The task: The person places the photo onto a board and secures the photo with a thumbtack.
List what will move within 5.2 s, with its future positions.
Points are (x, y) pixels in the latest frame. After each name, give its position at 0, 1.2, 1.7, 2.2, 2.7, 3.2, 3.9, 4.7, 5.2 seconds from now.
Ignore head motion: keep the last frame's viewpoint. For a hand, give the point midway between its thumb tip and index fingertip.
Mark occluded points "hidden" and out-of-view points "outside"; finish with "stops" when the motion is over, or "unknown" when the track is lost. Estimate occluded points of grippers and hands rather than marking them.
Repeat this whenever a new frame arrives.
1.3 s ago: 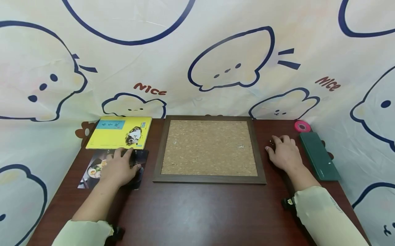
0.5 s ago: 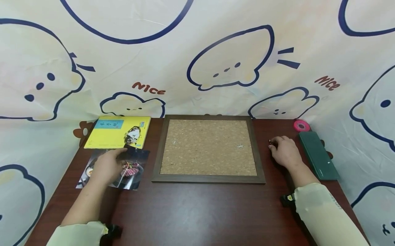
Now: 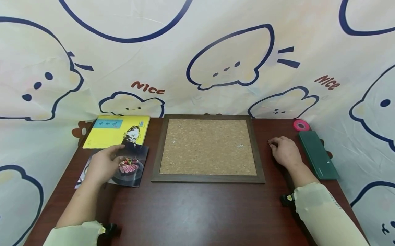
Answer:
steak photo: (128, 165) (137, 160) (146, 157) (157, 155) (168, 152) (176, 150) (183, 149) (188, 148) (189, 148)
small metal thumbtack: (270, 143) (265, 143) (258, 144) (252, 145) (243, 144) (234, 142) (220, 141) (202, 134) (197, 132)
left hand: (119, 151) (127, 147) (135, 145) (147, 143) (156, 141) (164, 140) (173, 141) (181, 141) (182, 142)
right hand: (267, 144) (262, 145) (256, 144) (249, 144) (240, 144) (229, 143) (215, 142) (198, 135) (193, 133)

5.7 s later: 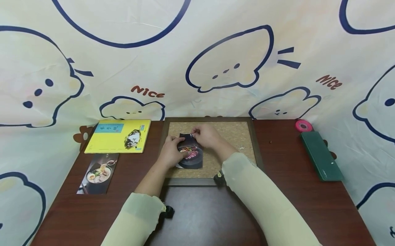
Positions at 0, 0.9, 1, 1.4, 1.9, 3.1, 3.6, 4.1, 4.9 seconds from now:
left hand: (183, 145) (183, 145) (183, 145) (183, 145) (183, 145) (183, 144) (183, 145) (182, 144) (177, 153)
right hand: (189, 134) (187, 135) (186, 135) (188, 134) (188, 133) (188, 136) (188, 137) (192, 140) (207, 153)

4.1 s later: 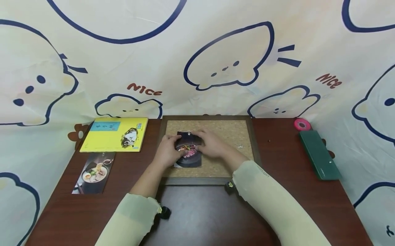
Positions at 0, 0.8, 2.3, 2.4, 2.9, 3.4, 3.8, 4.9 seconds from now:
left hand: (180, 143) (175, 152) (133, 152) (129, 153) (113, 156) (101, 160) (94, 164) (85, 163)
right hand: (190, 139) (205, 152) (258, 142) (259, 141) (265, 138) (264, 138) (264, 139) (267, 138)

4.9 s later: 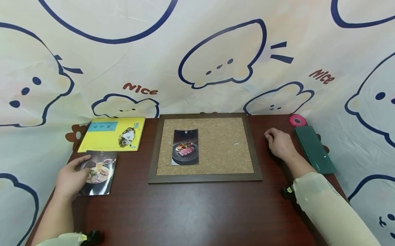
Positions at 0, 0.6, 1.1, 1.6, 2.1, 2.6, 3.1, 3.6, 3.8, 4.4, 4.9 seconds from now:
ramen bowl photo: (98, 173) (110, 163) (129, 155) (142, 152) (154, 148) (167, 146) (181, 146) (195, 147) (199, 147) (211, 147) (216, 146)
small metal thumbtack: (266, 135) (264, 133) (261, 134) (255, 133) (247, 132) (240, 131) (233, 132) (225, 132) (222, 131) (216, 130) (214, 130)
left hand: (83, 163) (97, 154) (116, 147) (130, 142) (141, 139) (155, 138) (169, 137) (184, 138) (188, 138) (199, 140) (204, 140)
right hand: (263, 135) (261, 134) (259, 134) (253, 133) (244, 132) (236, 131) (230, 131) (222, 132) (219, 132) (212, 130) (211, 130)

